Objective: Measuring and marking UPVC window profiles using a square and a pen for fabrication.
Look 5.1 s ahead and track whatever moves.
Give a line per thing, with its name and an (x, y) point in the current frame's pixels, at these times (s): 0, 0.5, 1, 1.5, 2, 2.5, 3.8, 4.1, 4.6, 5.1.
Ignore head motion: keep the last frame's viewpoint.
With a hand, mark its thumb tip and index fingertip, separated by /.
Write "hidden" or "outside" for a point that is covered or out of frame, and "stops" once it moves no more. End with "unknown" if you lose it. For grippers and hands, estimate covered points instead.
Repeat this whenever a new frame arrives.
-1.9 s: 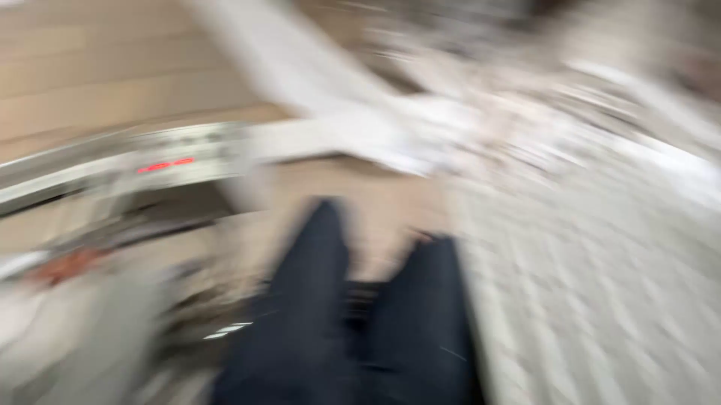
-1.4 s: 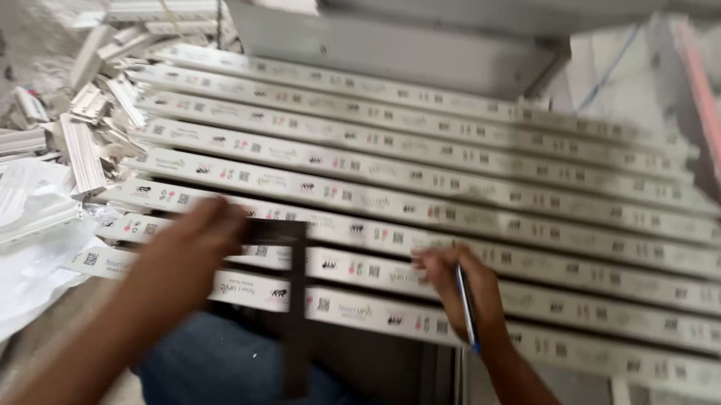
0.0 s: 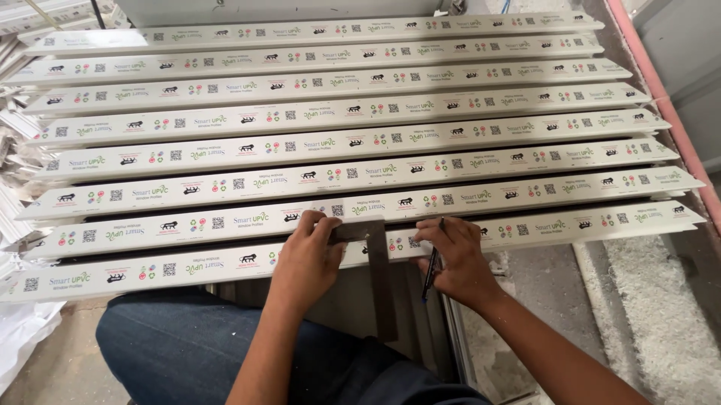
metal try square: (377, 259) (401, 257) (379, 242) (380, 225) (374, 214) stops
blue pen: (431, 264) (458, 300) (427, 275) (414, 284) (407, 282) (409, 285) (410, 285) (410, 282) (457, 253) (423, 251)
left hand: (343, 246)/(337, 223) (351, 267)/(345, 240) (376, 305)/(363, 281) (365, 277)/(368, 250) (375, 278)/(383, 234) (362, 285)/(379, 244) (366, 287)/(381, 244) stops
right hand: (418, 264)/(419, 240) (424, 274)/(437, 263) (403, 250)/(425, 258) (393, 288)/(407, 264) (391, 281)/(401, 266) (391, 285)/(401, 268) (394, 285)/(403, 263) (393, 284)/(401, 263) (424, 238)/(415, 229) (400, 242)/(404, 237)

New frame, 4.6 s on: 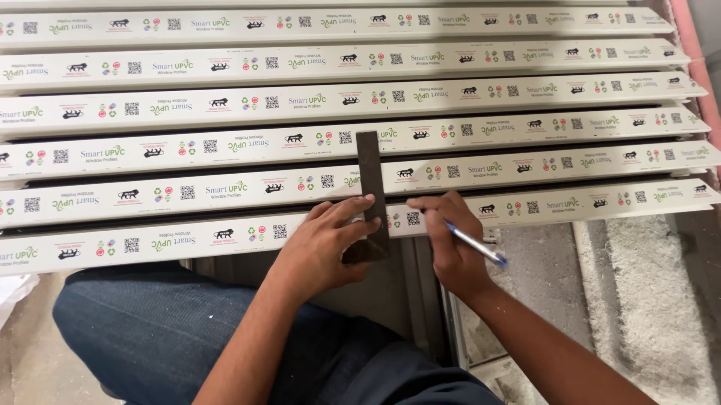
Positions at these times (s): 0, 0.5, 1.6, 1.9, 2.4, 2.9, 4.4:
metal try square: (372, 194) (370, 194) (370, 193) (370, 193) (371, 192) (348, 185) (331, 265)
blue pen: (464, 236) (426, 233) (421, 202) (415, 176) (482, 185) (475, 195) (480, 271)
left hand: (363, 271)/(375, 224) (360, 274)/(374, 225) (360, 274)/(373, 224) (360, 275)/(373, 223) (361, 264)/(359, 233) (355, 261)/(339, 230) (324, 289)/(300, 212)
right hand: (427, 218)/(417, 206) (399, 222)/(405, 216) (399, 221)/(403, 215) (394, 196)/(399, 187) (447, 179)/(453, 176) (460, 191)/(462, 175) (467, 269)/(448, 261)

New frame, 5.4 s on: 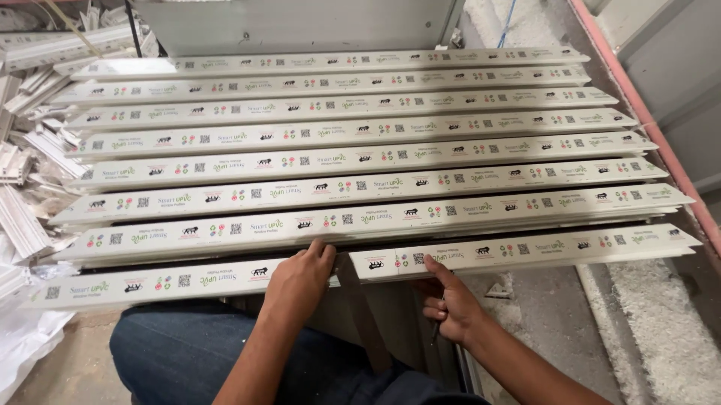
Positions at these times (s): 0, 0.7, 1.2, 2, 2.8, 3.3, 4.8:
metal try square: (355, 292) (379, 266) (393, 273) (395, 276) (397, 282) (396, 281) (377, 250)
blue pen: (437, 326) (479, 298) (421, 256) (420, 261) (445, 273) (437, 279) (529, 255)
left hand: (324, 266)/(327, 255) (358, 254)/(361, 226) (364, 262)/(387, 232) (373, 290)/(398, 259) (375, 293)/(392, 261) (376, 293)/(391, 264) (333, 237)/(351, 211)
right hand: (429, 258)/(422, 272) (470, 266)/(438, 301) (397, 283)/(407, 248) (398, 293)/(407, 251) (432, 263)/(423, 255) (417, 270)/(418, 264) (509, 223)/(499, 209)

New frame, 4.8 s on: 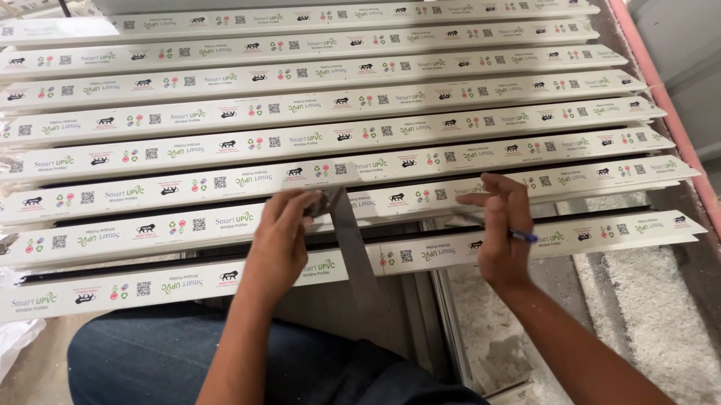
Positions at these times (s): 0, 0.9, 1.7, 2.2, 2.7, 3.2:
metal try square: (349, 236) (284, 253) (296, 265) (300, 275) (303, 279) (296, 277)
blue pen: (513, 233) (434, 282) (480, 278) (479, 281) (511, 289) (471, 233)
white UPVC window profile: (356, 262) (356, 262) (339, 261) (337, 265) (342, 262) (342, 259)
left hand: (300, 225)/(317, 195) (241, 246)/(252, 220) (280, 262)/(254, 241) (280, 303)/(261, 243) (271, 301)/(264, 238) (277, 279)/(250, 248)
right hand: (492, 199)/(481, 184) (408, 284)/(419, 303) (472, 241)/(463, 248) (469, 244)/(459, 254) (484, 258)/(474, 273) (453, 234)/(452, 229)

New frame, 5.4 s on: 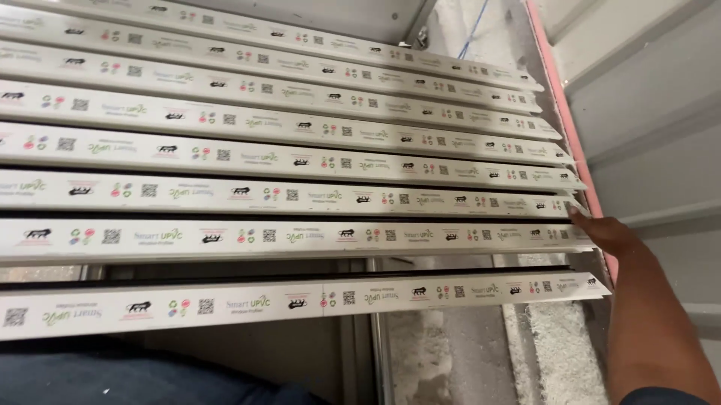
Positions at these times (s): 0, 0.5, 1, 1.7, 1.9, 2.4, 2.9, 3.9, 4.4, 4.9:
blue pen: hidden hidden hidden hidden hidden (535, 156) (409, 223) (421, 238) (422, 228) (403, 228)
white UPVC window profile: (293, 236) (295, 241) (295, 246) (321, 237) stops
right hand: (575, 213)/(586, 227) (573, 207)/(580, 221) (575, 213)/(580, 217) (382, 241)/(388, 243) (366, 211)/(359, 191) (531, 170)/(519, 174) (453, 204)/(432, 211) (453, 212)/(435, 207) (436, 208)/(424, 197) (410, 234)/(411, 226)

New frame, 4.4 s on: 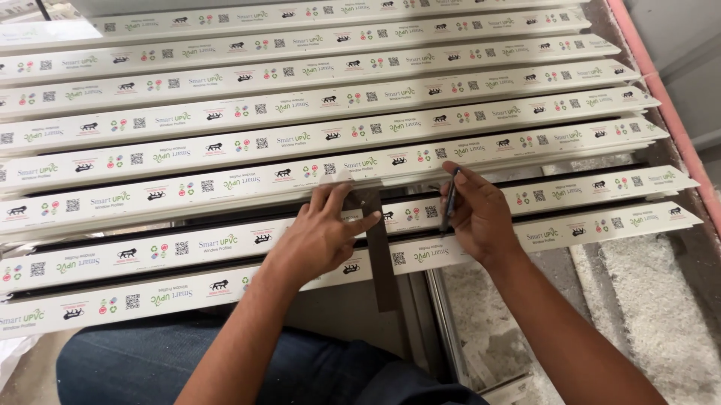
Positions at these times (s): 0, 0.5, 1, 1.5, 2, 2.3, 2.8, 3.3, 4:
metal try square: (377, 236) (376, 241) (372, 240) (370, 241) (370, 239) (372, 240) (373, 240) (374, 241) (352, 216)
blue pen: (449, 200) (423, 205) (405, 225) (405, 242) (411, 246) (393, 204) (388, 174) (424, 144) (461, 185)
left hand: (346, 244)/(377, 217) (337, 243)/(375, 220) (332, 259)/(372, 222) (332, 260)/(371, 222) (331, 256)/(369, 223) (332, 256)/(369, 223) (334, 257)/(369, 224) (333, 250)/(368, 223) (304, 217)/(307, 188)
right hand: (461, 177)/(448, 165) (431, 212)/(432, 202) (408, 235)/(409, 220) (411, 257)/(412, 242) (414, 253)/(415, 244) (389, 203)/(390, 206) (382, 164)/(385, 172) (426, 130)/(421, 142) (469, 164)/(452, 179)

